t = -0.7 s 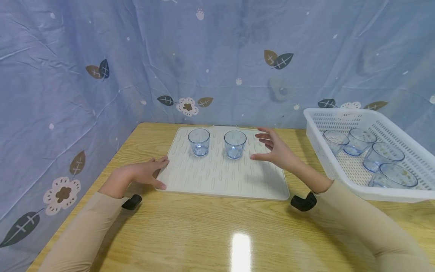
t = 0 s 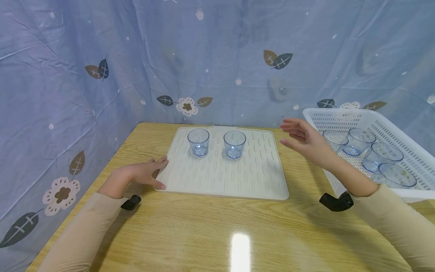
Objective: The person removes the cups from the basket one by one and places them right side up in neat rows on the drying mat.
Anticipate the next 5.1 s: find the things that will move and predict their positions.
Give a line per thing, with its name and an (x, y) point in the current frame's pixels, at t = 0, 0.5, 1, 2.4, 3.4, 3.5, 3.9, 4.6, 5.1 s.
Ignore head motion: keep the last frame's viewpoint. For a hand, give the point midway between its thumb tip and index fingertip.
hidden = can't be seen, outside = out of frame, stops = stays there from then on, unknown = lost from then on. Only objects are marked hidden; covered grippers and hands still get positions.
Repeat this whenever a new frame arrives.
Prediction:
clear blue glass cup: (334, 141) (334, 141) (334, 141) (334, 141) (333, 142) (333, 142) (335, 141) (338, 140) (344, 135)
right hand: (283, 130) (310, 116) (334, 103) (331, 129) (335, 141) unknown

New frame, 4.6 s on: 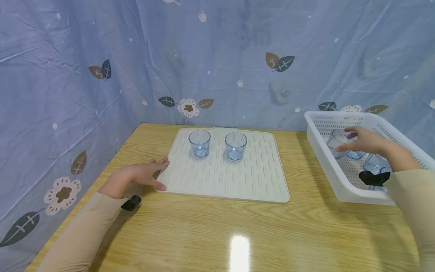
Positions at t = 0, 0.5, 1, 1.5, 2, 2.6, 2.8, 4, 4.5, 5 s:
clear blue glass cup: (339, 143) (346, 138) (348, 132) (339, 128) (324, 123) (302, 130) (299, 131) (274, 142) (268, 145) (267, 148)
right hand: (345, 141) (350, 132) (352, 124) (343, 122) (325, 118) (300, 124) (294, 125) (270, 137) (266, 140) (265, 143)

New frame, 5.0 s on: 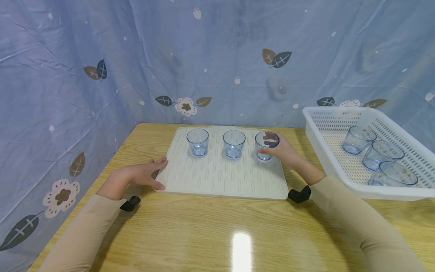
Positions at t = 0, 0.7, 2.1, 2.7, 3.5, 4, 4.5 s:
right hand: (264, 140) (267, 140) (276, 137) (279, 135) (291, 126) (323, 103) (350, 87)

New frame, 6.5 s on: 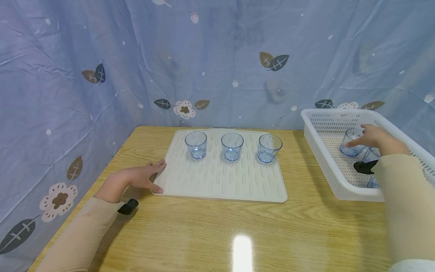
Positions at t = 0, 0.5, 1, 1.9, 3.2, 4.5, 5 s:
clear blue glass cup: hidden hidden (345, 137) (347, 131) (350, 122) (315, 132) (293, 136)

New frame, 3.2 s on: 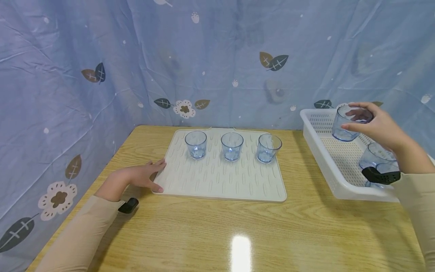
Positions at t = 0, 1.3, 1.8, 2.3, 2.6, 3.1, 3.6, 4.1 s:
clear blue glass cup: (349, 122) (314, 132) (293, 136) (270, 144) (257, 148) (235, 157) (217, 165) (203, 168)
right hand: (348, 114) (311, 128) (289, 132) (265, 141) (253, 147) (230, 157) (213, 164) (199, 168)

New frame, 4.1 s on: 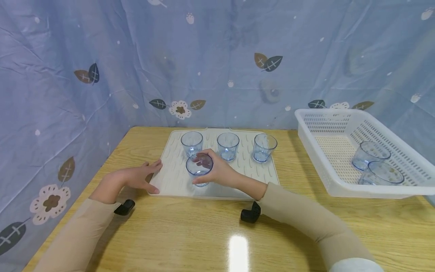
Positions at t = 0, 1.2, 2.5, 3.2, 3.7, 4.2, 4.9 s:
clear blue glass cup: (200, 168) (182, 171) stops
right hand: (196, 168) (178, 169) (178, 168) (195, 169) (207, 167) (229, 170) (270, 168)

